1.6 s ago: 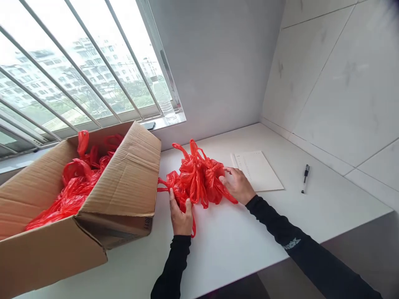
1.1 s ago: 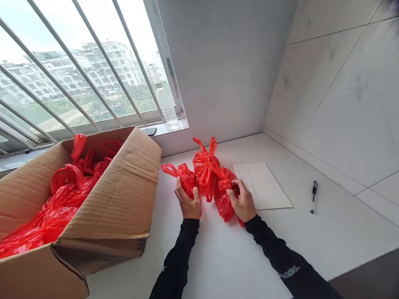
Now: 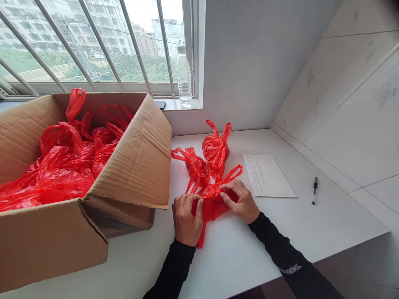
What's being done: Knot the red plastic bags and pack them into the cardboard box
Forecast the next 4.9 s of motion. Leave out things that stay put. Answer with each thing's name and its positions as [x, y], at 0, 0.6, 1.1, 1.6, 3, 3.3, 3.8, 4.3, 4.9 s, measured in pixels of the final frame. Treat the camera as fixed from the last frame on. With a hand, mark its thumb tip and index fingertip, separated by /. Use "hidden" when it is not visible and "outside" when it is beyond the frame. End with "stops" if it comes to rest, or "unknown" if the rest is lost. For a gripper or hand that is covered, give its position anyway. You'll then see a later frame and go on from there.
red plastic bag: [214, 201] [215, 199] [212, 186] [212, 183] [220, 196] [216, 191] [213, 183] [204, 177] [204, 178]
left hand: [202, 201]/[202, 201] [206, 186]/[215, 182] [206, 186]/[196, 177] [207, 188]/[202, 178] [208, 186]/[209, 176] [201, 184]/[199, 174] [213, 188]/[211, 178] [208, 188]/[200, 177] [208, 188]/[205, 183]
right hand: [223, 193]/[220, 189] [235, 167]/[229, 162] [222, 175]/[217, 174] [219, 178]/[217, 172] unknown

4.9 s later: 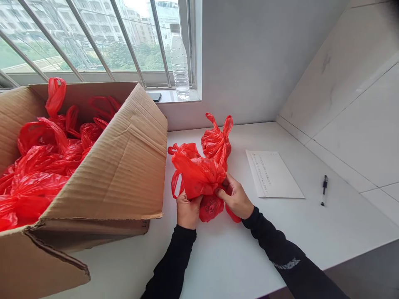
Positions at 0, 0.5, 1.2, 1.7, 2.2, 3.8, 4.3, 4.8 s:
red plastic bag: [203, 180] [212, 175] [212, 173] [204, 175] [203, 176] outside hidden hidden
left hand: [208, 191]/[204, 186] [210, 194]/[207, 181] [209, 192]/[205, 181] [205, 190]/[200, 179] [212, 194]/[206, 183] [0, 181]/outside unknown
right hand: [215, 189]/[212, 177] [225, 180]/[224, 171] [222, 183]/[222, 171] [217, 187]/[216, 173] [216, 187]/[216, 176] [212, 200]/[212, 194] [219, 179]/[216, 180] [325, 182]/[332, 176]

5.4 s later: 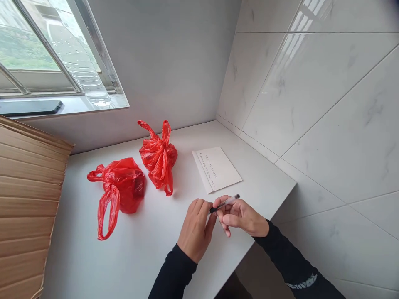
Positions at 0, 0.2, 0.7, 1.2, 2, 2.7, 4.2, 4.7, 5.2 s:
black and clear pen: [225, 203] [228, 206] [234, 166] [204, 175] [204, 185] [203, 185] stops
white paper notepad: [216, 169] [216, 169] [216, 169] [183, 180] [174, 185] stops
left hand: [214, 214]/[217, 211] [214, 226]/[213, 236] [207, 209]/[208, 209] [164, 222]/[165, 227] [161, 216]/[165, 214] [160, 216]/[159, 221] [161, 215]/[163, 216] [161, 215]/[160, 220] [161, 215]/[160, 220]
right hand: [222, 219]/[215, 212] [227, 191]/[226, 206] [235, 160]/[225, 165] [198, 171]/[188, 177] [182, 191]/[182, 192] [182, 190]/[181, 191] [181, 195]/[180, 197] stops

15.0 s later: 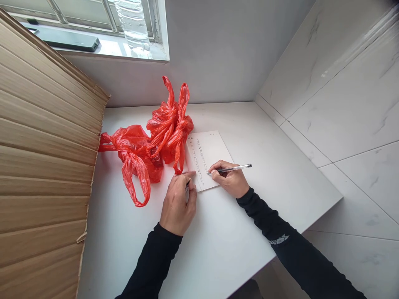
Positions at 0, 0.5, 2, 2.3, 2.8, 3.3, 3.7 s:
red plastic bag: [137, 154] [137, 154] [137, 154] [137, 154] [137, 154] [122, 157] [108, 201]
black and clear pen: [230, 169] [230, 169] [237, 170] [221, 179] [223, 187] [250, 160] [245, 157]
left hand: [193, 187]/[191, 192] [193, 187]/[191, 192] [192, 186]/[189, 180] [199, 191]/[203, 185] [206, 204]/[209, 209] [143, 169]/[112, 164] [110, 207]/[111, 199]
right hand: [213, 173]/[210, 174] [214, 174]/[210, 175] [222, 166]/[215, 169] [208, 180]/[204, 180] [213, 180]/[187, 187] [243, 156]/[244, 154] [224, 164]/[216, 160]

